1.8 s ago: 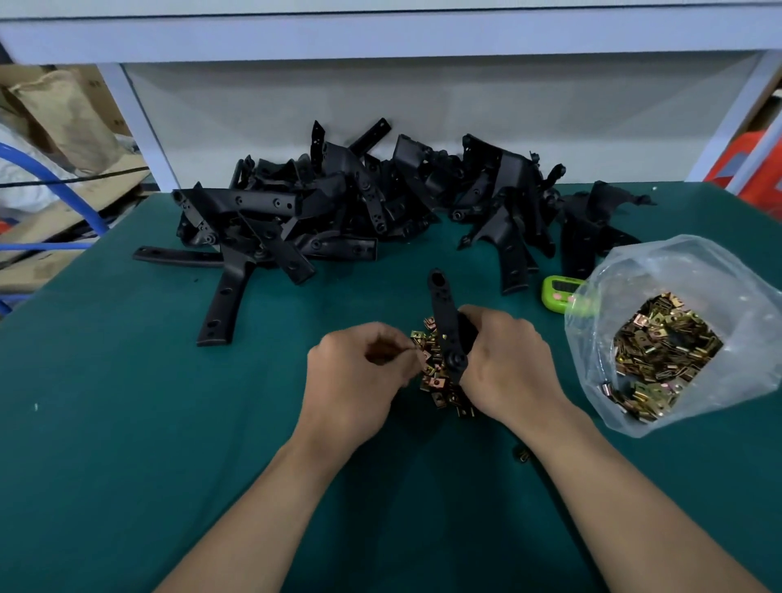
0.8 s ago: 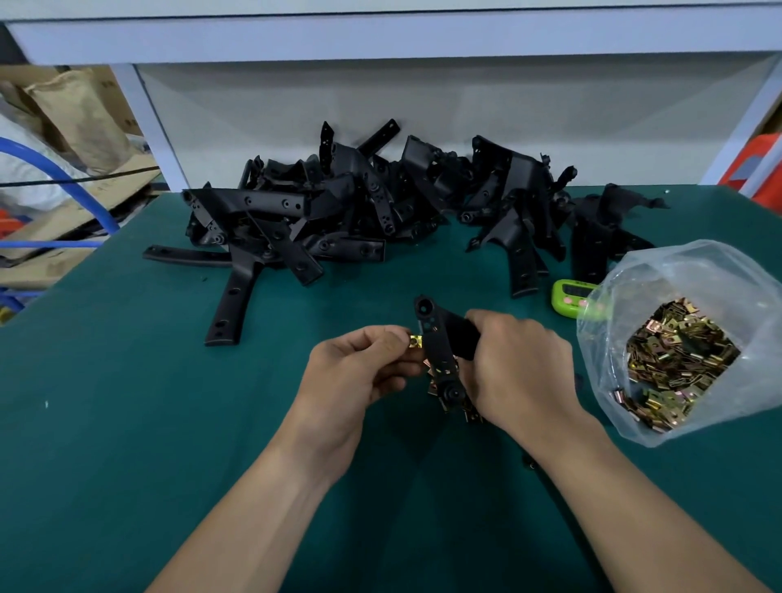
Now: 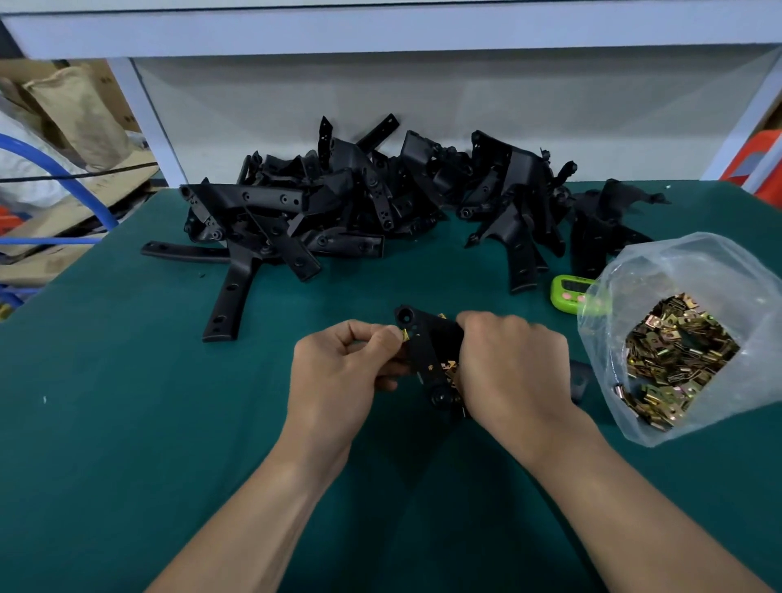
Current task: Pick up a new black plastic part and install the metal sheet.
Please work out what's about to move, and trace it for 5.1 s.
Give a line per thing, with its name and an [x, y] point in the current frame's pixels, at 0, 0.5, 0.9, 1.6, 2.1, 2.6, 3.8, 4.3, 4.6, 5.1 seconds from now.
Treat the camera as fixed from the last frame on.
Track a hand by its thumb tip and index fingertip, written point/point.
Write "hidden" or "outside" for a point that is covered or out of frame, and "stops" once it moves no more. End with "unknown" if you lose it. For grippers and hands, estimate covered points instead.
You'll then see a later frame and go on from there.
black angled plastic part: [433, 344] [419, 345] [416, 345] [418, 329] [425, 320] [461, 325] [442, 335] stops
small brass metal clip: [404, 334] [399, 323] [398, 319] [392, 324] [401, 323] [454, 297] [434, 310] stops
small brass metal clip: hidden hidden hidden hidden hidden hidden [416, 344] [423, 349] [428, 359] [428, 359]
left hand: [393, 329]/[395, 346] [384, 313]/[414, 334] [383, 295]/[412, 342] [379, 316]/[390, 327] [424, 334]/[430, 329] [439, 388]/[445, 371] [422, 352]/[430, 342] [418, 362]/[423, 346] [425, 359]/[414, 354] [436, 372]/[431, 353]
right hand: [484, 350]/[469, 347] [431, 364]/[437, 354] [434, 359]/[437, 360] [432, 360]/[431, 295] [438, 317]/[456, 347] [484, 295]/[491, 350] [466, 302]/[480, 353] [472, 299]/[488, 351] [469, 299]/[487, 352] [466, 297]/[487, 348]

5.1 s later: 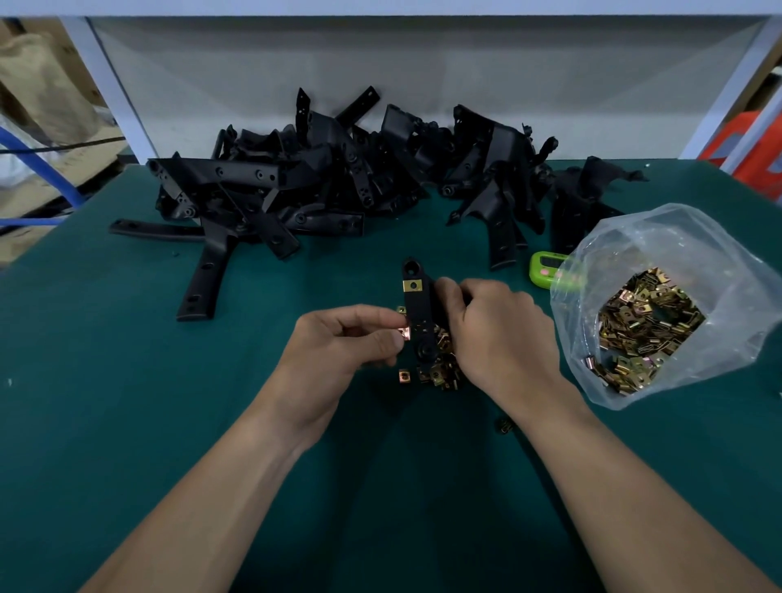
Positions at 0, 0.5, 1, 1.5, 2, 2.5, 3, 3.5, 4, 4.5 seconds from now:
black angled plastic part: [420, 308] [419, 309] [409, 314] [401, 330] [397, 314] [392, 331] [399, 331] [398, 333] [408, 288] [451, 298]
small brass metal clip: [413, 286] [412, 286] [397, 292] [384, 312] [385, 291] [376, 309] [388, 309] [390, 312] [381, 291] [399, 259]
small brass metal clip: [404, 333] [401, 332] [394, 338] [401, 350] [403, 332] [401, 347] [403, 353] [399, 357] hidden hidden
left hand: [412, 346]/[407, 327] [401, 339]/[396, 321] [398, 350]/[391, 315] [400, 359]/[400, 314] [401, 337]/[406, 285] [405, 355]/[393, 313] [381, 282]/[406, 282] [381, 302]/[400, 287] [394, 332]/[395, 332] [418, 269]/[430, 257]
right hand: [444, 272]/[465, 323] [443, 272]/[469, 325] [429, 275]/[465, 322] [413, 292]/[451, 334] [405, 290]/[419, 334] [397, 330]/[402, 352] [397, 297]/[413, 350] [405, 291]/[416, 345] [434, 288]/[442, 304] [450, 334]/[439, 318]

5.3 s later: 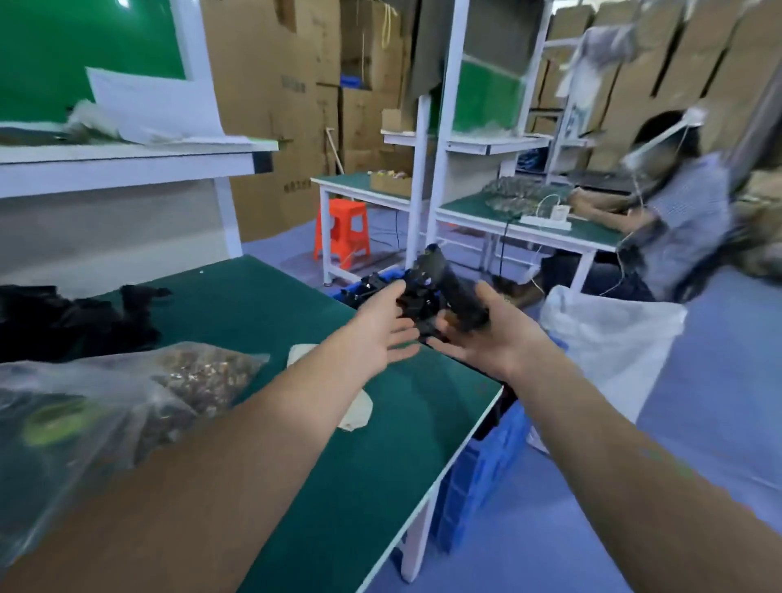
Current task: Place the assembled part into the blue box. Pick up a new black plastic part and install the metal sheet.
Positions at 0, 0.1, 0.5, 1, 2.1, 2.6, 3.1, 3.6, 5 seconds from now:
left hand: [411, 292]/[415, 315] [426, 315]/[421, 323] [275, 299]/[302, 299] outside outside outside outside outside outside
right hand: [468, 294]/[447, 316] [451, 284]/[438, 323] [286, 327]/[276, 342] outside outside outside outside outside outside

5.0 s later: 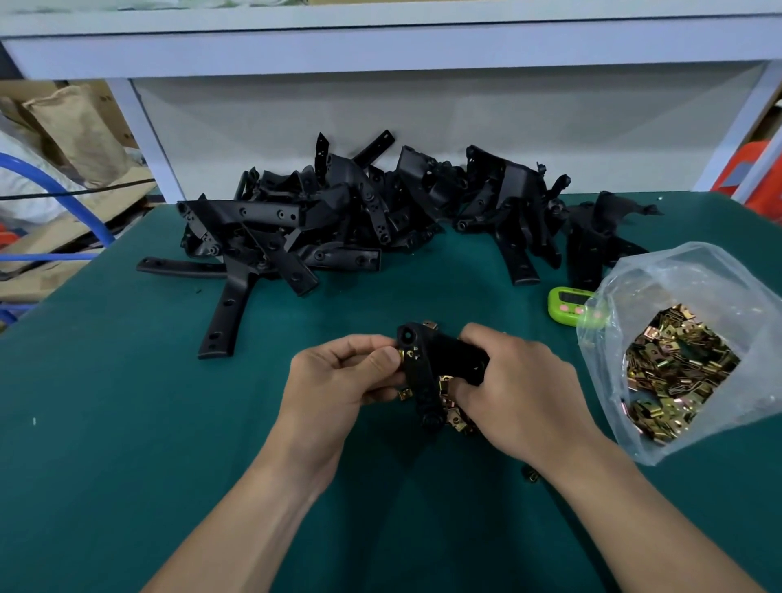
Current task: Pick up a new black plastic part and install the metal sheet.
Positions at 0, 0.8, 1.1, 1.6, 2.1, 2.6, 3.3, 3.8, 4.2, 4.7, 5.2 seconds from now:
black angled plastic part: [434, 359] [432, 355] [423, 354] [414, 356] [446, 346] [454, 344] [442, 354] [461, 338] [452, 347] [438, 353] [445, 352]
small brass metal clip: [403, 355] [394, 360] [385, 362] [389, 362] [428, 324] [437, 321] [421, 336] [443, 320] [432, 330] [418, 338] [424, 335]
small brass metal clip: hidden hidden hidden hidden hidden hidden [385, 342] [363, 381] [379, 375] [404, 366] [401, 362]
left hand: [401, 350]/[404, 346] [418, 375]/[407, 334] [426, 368]/[383, 304] [412, 364]/[381, 291] [378, 362]/[387, 343] [417, 401]/[421, 393] [377, 358]/[367, 348] [348, 366]/[364, 353] [377, 386]/[378, 381] [406, 375]/[405, 368] [409, 378]/[411, 355]
right hand: [447, 382]/[460, 361] [451, 377]/[467, 365] [447, 381]/[455, 366] [437, 386]/[447, 374] [451, 370]/[466, 361] [456, 366]/[470, 357] [451, 375]/[470, 365] [465, 360]/[483, 353] [460, 368]/[476, 356] [450, 376]/[466, 360] [454, 373]/[471, 361]

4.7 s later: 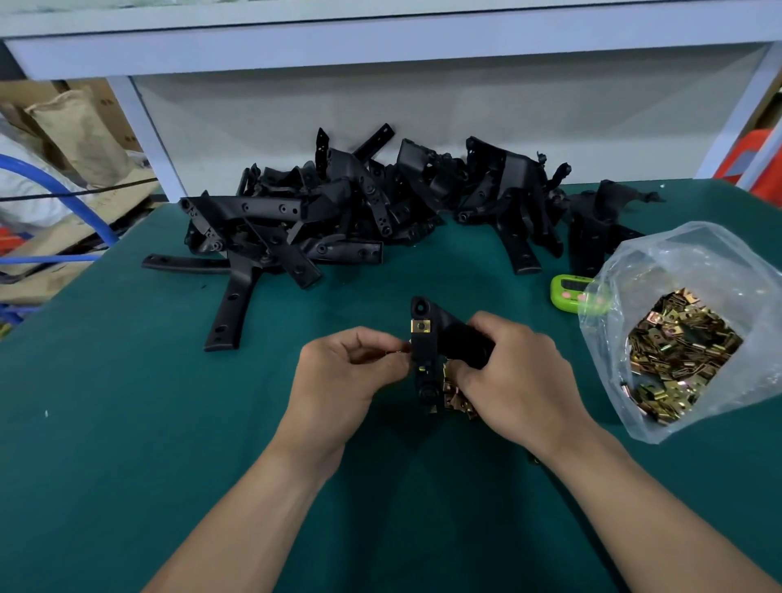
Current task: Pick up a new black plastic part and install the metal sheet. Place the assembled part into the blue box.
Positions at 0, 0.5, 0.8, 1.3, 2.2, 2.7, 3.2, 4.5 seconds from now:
black angled plastic part: [441, 341] [448, 340] [452, 335] [454, 335] [446, 342] [448, 327] [513, 325] hidden
small brass metal clip: [420, 326] [426, 323] [432, 316] [435, 313] [425, 323] [424, 313] [459, 287] hidden
small brass metal clip: [407, 353] [404, 349] [419, 357] [424, 357] [429, 365] [418, 352] hidden hidden
left hand: [409, 362]/[408, 354] [412, 364]/[414, 341] [424, 370]/[424, 348] [414, 353]/[433, 342] [423, 363]/[432, 361] [436, 365]/[440, 363] [485, 313]/[522, 291] outside
right hand: [454, 363]/[468, 347] [457, 360]/[474, 348] [457, 355]/[468, 340] [453, 359]/[462, 342] [453, 366]/[465, 353] [449, 354]/[471, 349] [521, 377]/[516, 374] outside

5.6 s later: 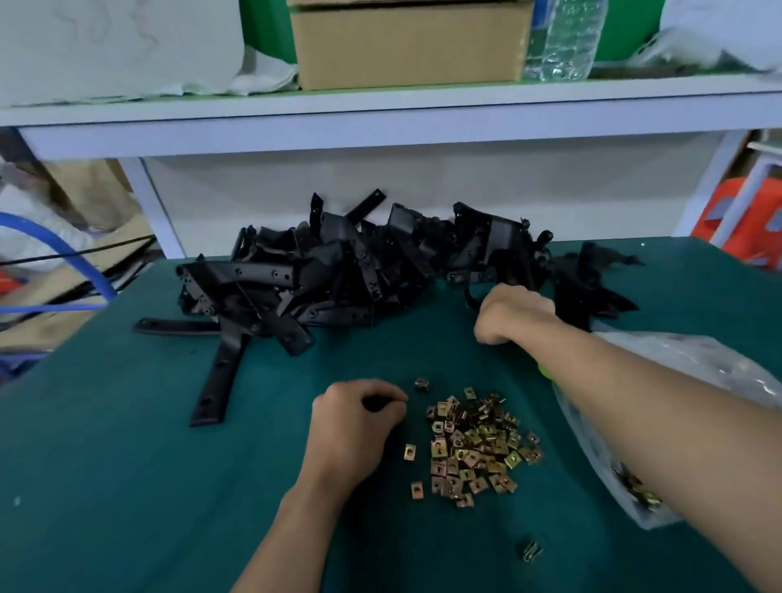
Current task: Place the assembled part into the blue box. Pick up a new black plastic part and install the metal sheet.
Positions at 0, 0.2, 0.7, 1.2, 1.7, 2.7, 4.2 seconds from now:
black angled plastic part: [481, 284] [459, 300] [418, 387] [437, 433] [456, 413] [441, 424] [428, 426]
small brass metal clip: hidden hidden hidden hidden [370, 411] [392, 437] [391, 431]
left hand: [400, 404]/[408, 404] [377, 384]/[384, 386] [374, 433]/[374, 374] [421, 452]/[415, 473] [369, 413]/[370, 408] [394, 444]/[393, 414] [436, 440]/[382, 365]
right hand: [492, 332]/[500, 324] [495, 329]/[487, 332] [445, 393]/[441, 420] [456, 445]/[470, 394] [479, 439]/[489, 440] [471, 449]/[463, 422] [492, 459]/[476, 449]

